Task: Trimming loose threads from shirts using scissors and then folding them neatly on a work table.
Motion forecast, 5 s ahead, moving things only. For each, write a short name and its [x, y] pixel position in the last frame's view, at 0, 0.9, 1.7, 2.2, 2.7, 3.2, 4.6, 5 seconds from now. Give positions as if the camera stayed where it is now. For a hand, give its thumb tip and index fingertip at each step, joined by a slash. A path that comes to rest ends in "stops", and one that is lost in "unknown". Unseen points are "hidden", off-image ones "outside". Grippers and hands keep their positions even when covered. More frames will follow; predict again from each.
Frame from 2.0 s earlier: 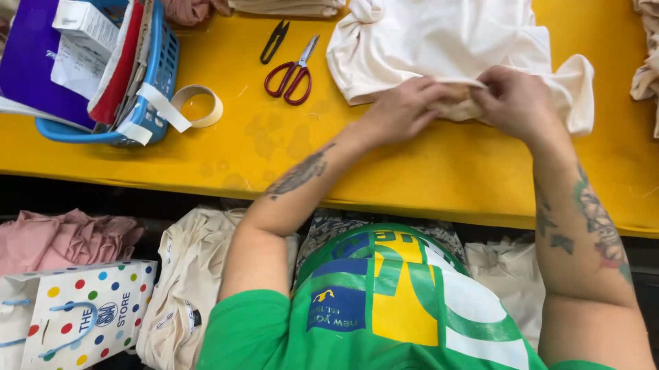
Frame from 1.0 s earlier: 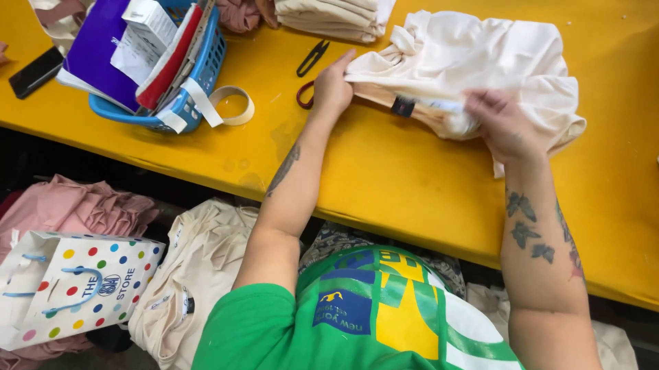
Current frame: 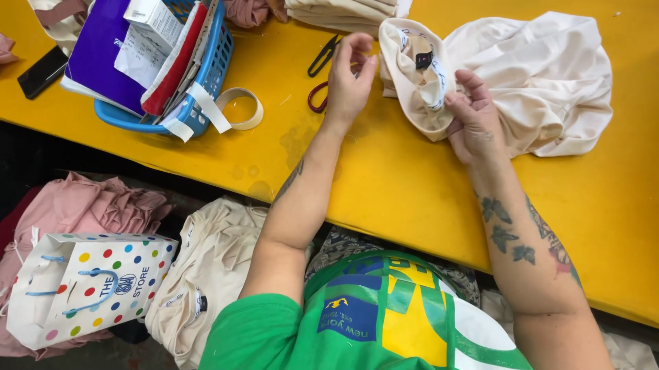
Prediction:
black thread snips: [323, 56] [323, 56] [337, 52] [422, 100] [424, 102] [415, 90] [396, 102] [400, 108]
left hand: [373, 59]/[372, 43] [430, 111]/[429, 109] [345, 54]/[344, 36] [424, 110]/[428, 89] [422, 109]/[429, 91] [419, 99]/[423, 77] [426, 106]/[422, 90] [424, 104]/[427, 96]
right hand: [448, 97]/[461, 75] [445, 92]/[470, 80] [451, 91]/[469, 85] [446, 93]/[458, 80] [446, 94]/[456, 81] [446, 98]/[457, 79] [440, 98]/[445, 71] [434, 95]/[452, 65]

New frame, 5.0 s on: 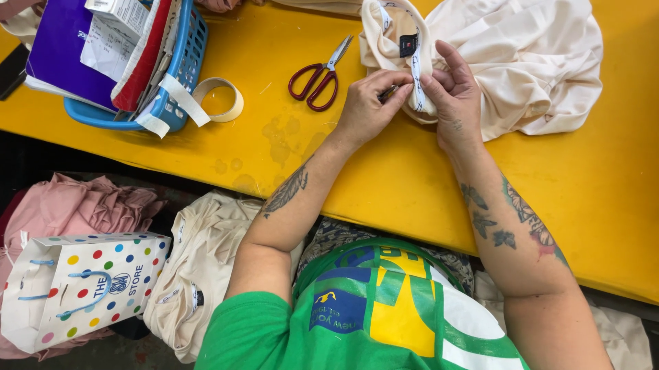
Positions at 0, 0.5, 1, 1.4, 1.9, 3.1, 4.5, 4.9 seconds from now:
black thread snips: [387, 94] [390, 96] [410, 88] [413, 89] [413, 90] [411, 85] stops
left hand: [412, 88]/[414, 80] [407, 92]/[407, 92] [417, 97]/[419, 74] [412, 96]/[412, 80] [411, 96]/[415, 77] [405, 91]/[409, 76] [406, 89]/[410, 72] [412, 92]/[414, 71]
right hand: [422, 78]/[440, 44] [423, 75]/[444, 48] [430, 73]/[457, 41] stops

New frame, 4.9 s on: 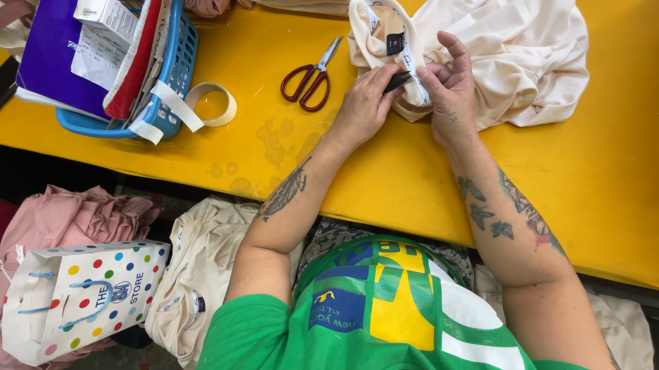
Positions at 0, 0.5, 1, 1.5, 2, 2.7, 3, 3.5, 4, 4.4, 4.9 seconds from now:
black thread snips: [397, 80] [402, 83] [402, 82] [403, 84] [399, 83] [406, 90] [405, 88] [402, 87] [406, 89] [405, 89] [365, 51]
left hand: [402, 90]/[403, 69] [402, 90]/[403, 74] [402, 92]/[403, 73] [403, 91]/[404, 73] [403, 92]/[405, 68] [402, 98]/[406, 82] [401, 96]/[407, 77] [404, 94]/[405, 70] [403, 96]/[408, 76] [405, 97]/[409, 74] [386, 57]/[377, 41]

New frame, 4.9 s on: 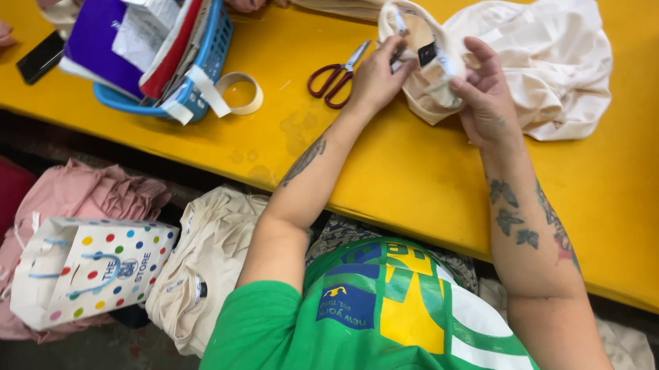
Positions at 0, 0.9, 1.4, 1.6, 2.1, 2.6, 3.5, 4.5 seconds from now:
cream T-shirt: [510, 64] [510, 62] [509, 63] [502, 60] [518, 65] [441, 74] [321, 141] [327, 146]
black thread snips: [395, 56] [428, 72] [437, 78] [439, 72] [412, 59] [359, 57] [264, 159] [257, 169]
left hand: [415, 62]/[407, 46] [436, 83]/[445, 54] [439, 89]/[444, 61] [440, 83]/[448, 60] [424, 62]/[425, 38] [370, 49]/[367, 50] [275, 151]/[273, 142] [271, 157]/[280, 166]
right hand: [450, 84]/[467, 41] [458, 69]/[477, 39] [455, 75]/[470, 43] [455, 75]/[471, 43] [466, 68]/[476, 46] [368, 57]/[369, 58] [281, 189]/[289, 173] [289, 178]/[284, 161]

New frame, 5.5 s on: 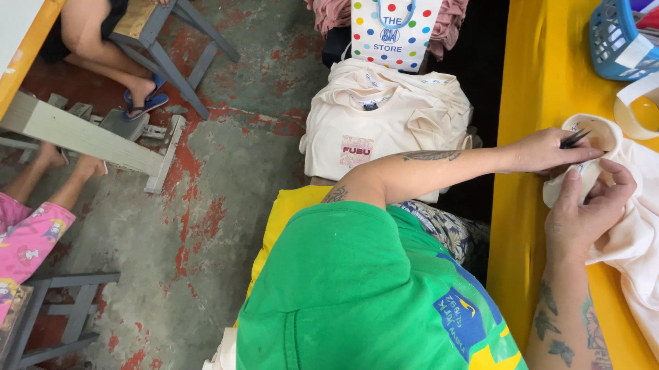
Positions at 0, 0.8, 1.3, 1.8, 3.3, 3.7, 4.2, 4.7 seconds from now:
cream T-shirt: [628, 211] outside outside outside outside outside outside outside
black thread snips: [574, 139] outside hidden hidden outside outside outside outside
left hand: [601, 153]/[576, 164] outside unknown
right hand: [576, 175]/[602, 166] outside unknown

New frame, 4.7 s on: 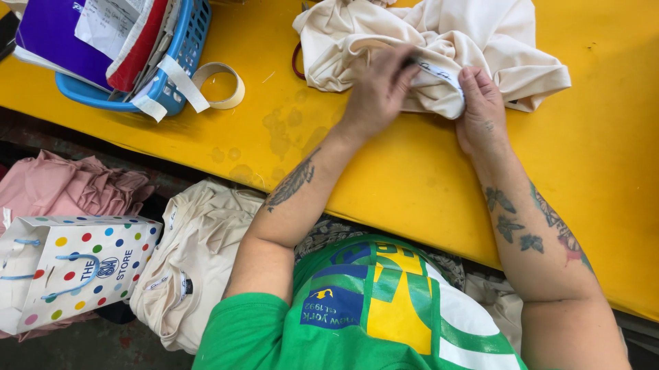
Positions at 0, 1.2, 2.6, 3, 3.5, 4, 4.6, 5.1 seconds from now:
cream T-shirt: [438, 49] [442, 59] [467, 81] [461, 81] [458, 80] [462, 82] [466, 79] [430, 73]
black thread snips: [409, 60] [379, 69] [368, 69] [382, 94] [387, 106] [393, 119] [425, 102] [291, 9]
left hand: [415, 71]/[415, 50] [401, 66]/[398, 72] [390, 58]/[393, 49] [412, 100]/[407, 82] [385, 83]/[386, 74] [410, 138]/[411, 108] [408, 106]/[429, 81] outside
right hand: [465, 69]/[461, 75] [439, 85]/[442, 83] [492, 81]/[478, 76] [461, 80]/[459, 86] [459, 80]/[449, 93] [451, 85]/[439, 98] [449, 83]/[436, 97] [569, 47]/[598, 27]

